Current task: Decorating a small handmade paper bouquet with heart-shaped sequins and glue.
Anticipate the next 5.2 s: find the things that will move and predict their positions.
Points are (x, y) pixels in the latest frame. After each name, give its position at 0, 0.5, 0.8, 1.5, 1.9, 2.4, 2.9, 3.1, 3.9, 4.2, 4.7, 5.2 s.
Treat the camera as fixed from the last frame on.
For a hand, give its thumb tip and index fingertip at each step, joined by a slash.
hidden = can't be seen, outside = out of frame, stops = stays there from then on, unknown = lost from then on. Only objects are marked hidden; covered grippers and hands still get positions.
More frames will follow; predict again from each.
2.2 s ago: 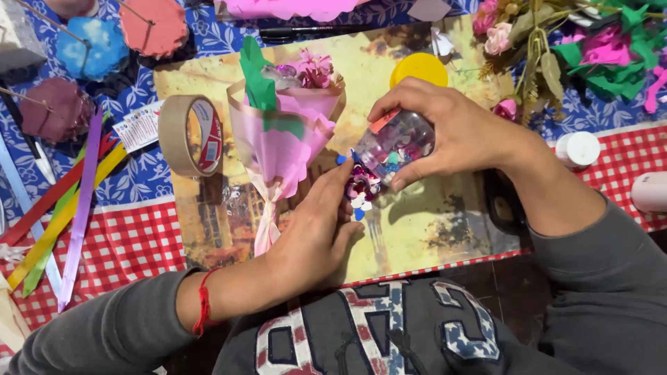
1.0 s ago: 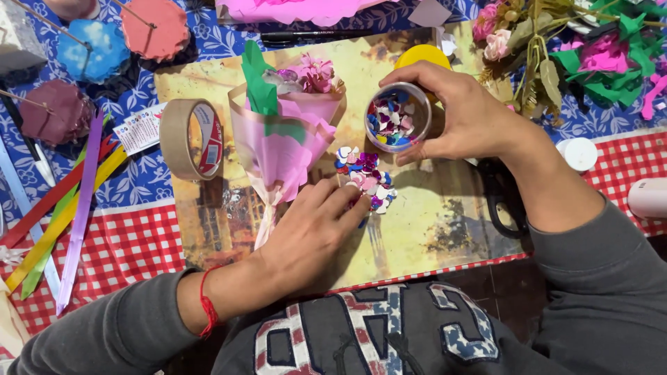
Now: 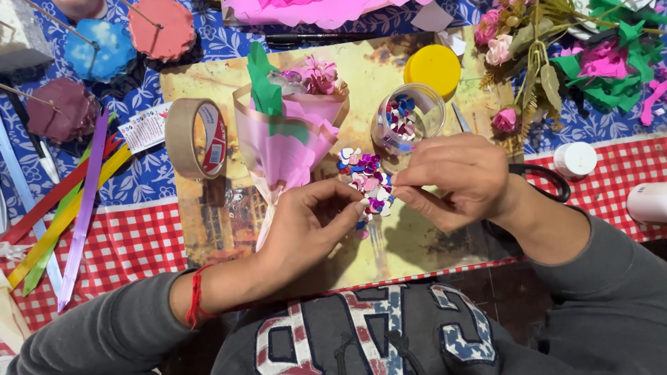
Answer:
magenta heart sequin: (365, 201) (367, 200) (368, 200) (364, 199) (368, 195) (370, 202) (364, 195) (368, 205) (367, 198) (371, 208) (420, 205) hidden
left hand: (360, 210)/(362, 207) (360, 207)/(364, 203) (361, 210)/(364, 204) (355, 205)/(357, 196) (358, 195)/(353, 177) (359, 203)/(357, 187) (354, 197)/(345, 188) (361, 204)/(348, 197) (358, 195)/(358, 190) (365, 209)/(365, 211) (352, 224)/(376, 191) (344, 219)/(361, 187)
right hand: (396, 186)/(402, 180) (379, 205)/(371, 188) (378, 204)/(373, 191) (373, 206)/(373, 196) (374, 191)/(376, 195) (373, 198)/(376, 203) (370, 187)/(372, 201) (369, 198)/(374, 206) (374, 191)/(375, 193) (373, 204)/(380, 203) (422, 210)/(428, 201) (387, 185)/(385, 173)

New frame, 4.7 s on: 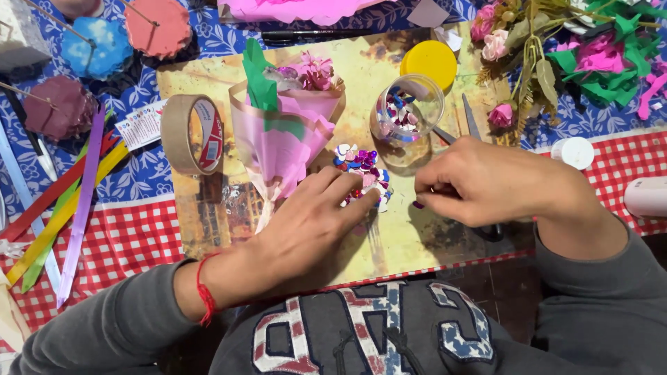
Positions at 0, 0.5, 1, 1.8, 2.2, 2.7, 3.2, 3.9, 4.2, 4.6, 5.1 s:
magenta heart sequin: hidden hidden hidden hidden hidden (372, 177) (411, 170) hidden hidden hidden hidden
left hand: (350, 224)/(374, 191) (342, 218)/(359, 187) (331, 221)/(344, 189) (336, 224)/(352, 182) (340, 225)/(352, 195) (344, 232)/(350, 199) (351, 236)/(358, 195) (349, 224)/(367, 187) (356, 229)/(364, 192) (346, 227)/(353, 199) (355, 224)/(360, 191)
right hand: (420, 209)/(426, 200) (384, 184)/(383, 172) (374, 189)/(363, 174) (379, 172)/(374, 156) (381, 173)/(377, 159) (379, 185)/(376, 174) (433, 178)/(416, 167) (386, 172)/(377, 158) (375, 171)/(372, 154) (376, 172)/(369, 157) (364, 175)/(366, 160)

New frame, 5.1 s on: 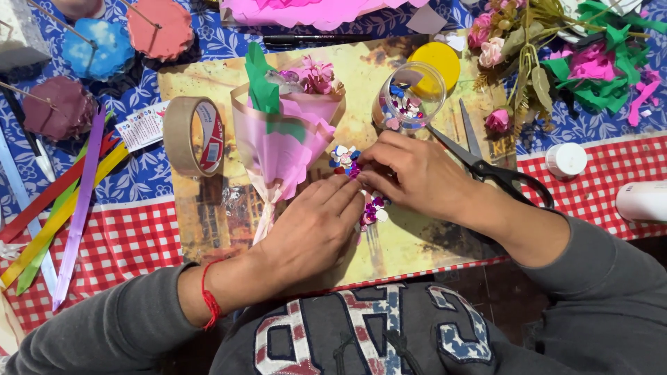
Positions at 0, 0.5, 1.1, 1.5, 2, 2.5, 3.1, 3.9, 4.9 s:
left hand: (355, 227)/(359, 194) (355, 229)/(360, 191) (357, 229)/(362, 191) (355, 228)/(362, 191) (355, 229)/(362, 190) (343, 303)/(334, 291) (355, 294)/(342, 280) (352, 292)/(343, 278) (350, 292)/(343, 278)
right hand: (363, 178)/(365, 163) (378, 169)/(377, 160) (432, 167)/(418, 161) (436, 153)/(428, 140) (433, 167)/(421, 156) (416, 173)/(411, 167) (390, 198)/(370, 186) (382, 194)/(369, 184) (385, 192)/(374, 183)

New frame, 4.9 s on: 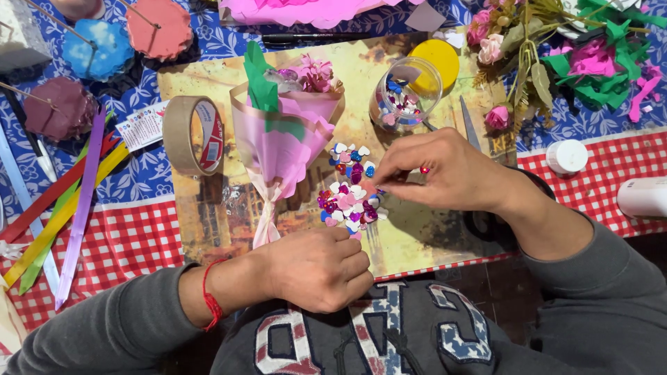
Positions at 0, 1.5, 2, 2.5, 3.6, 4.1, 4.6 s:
left hand: (352, 291)/(344, 277) (371, 216)/(371, 197) (368, 232)/(358, 223) (363, 225)/(351, 222) (366, 230)/(369, 185) (356, 219)/(365, 188) (354, 224)/(358, 205)
right hand: (387, 191)/(376, 182) (381, 189)/(366, 195) (382, 172)/(372, 160) (380, 202)/(367, 189) (419, 169)/(412, 156) (433, 153)/(421, 142) (434, 185)/(407, 175)

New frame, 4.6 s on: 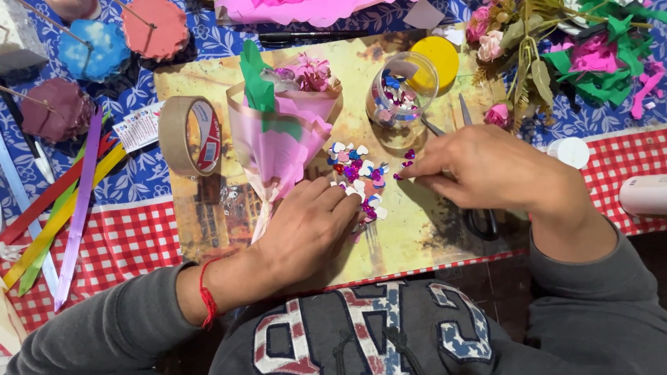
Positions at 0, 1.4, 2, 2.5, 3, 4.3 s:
pile of multicolored heart sequins: (359, 180) (361, 183) (335, 201) (332, 209) (367, 204) (363, 205)
left hand: (351, 225)/(355, 206) (386, 252)/(390, 199) (318, 226)/(322, 207) (314, 233)/(317, 220) (311, 237)/(312, 224) (311, 240)/(314, 225)
right hand: (430, 185)/(403, 175) (439, 160)/(414, 149) (349, 240)/(337, 170) (328, 219)/(329, 198) (355, 170)/(360, 169) (368, 79)/(387, 96)

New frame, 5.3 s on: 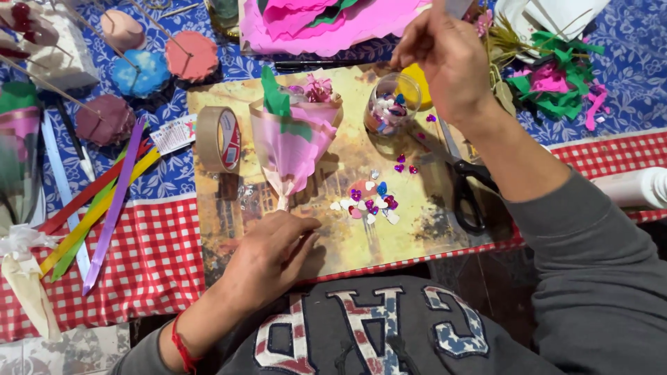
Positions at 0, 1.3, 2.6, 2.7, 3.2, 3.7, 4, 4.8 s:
pile of multicolored heart sequins: (368, 202) (368, 202) (368, 202) (368, 202) (368, 202) (363, 210) (361, 214) (372, 212)
left hand: (313, 242)/(315, 227) (313, 241)/(315, 225) (317, 241)/(318, 225) (316, 242)/(318, 225) (316, 241)/(332, 215) (316, 225)/(322, 202) (306, 232)/(309, 215) (363, 307)/(345, 309)
right hand: (445, 7)/(413, 40) (434, 135)/(425, 129) (429, 168)/(424, 158) (436, 167)/(433, 157) (441, 166)/(428, 151) (341, 239)/(326, 201) (379, 221)/(363, 201) (349, 224)/(357, 214)

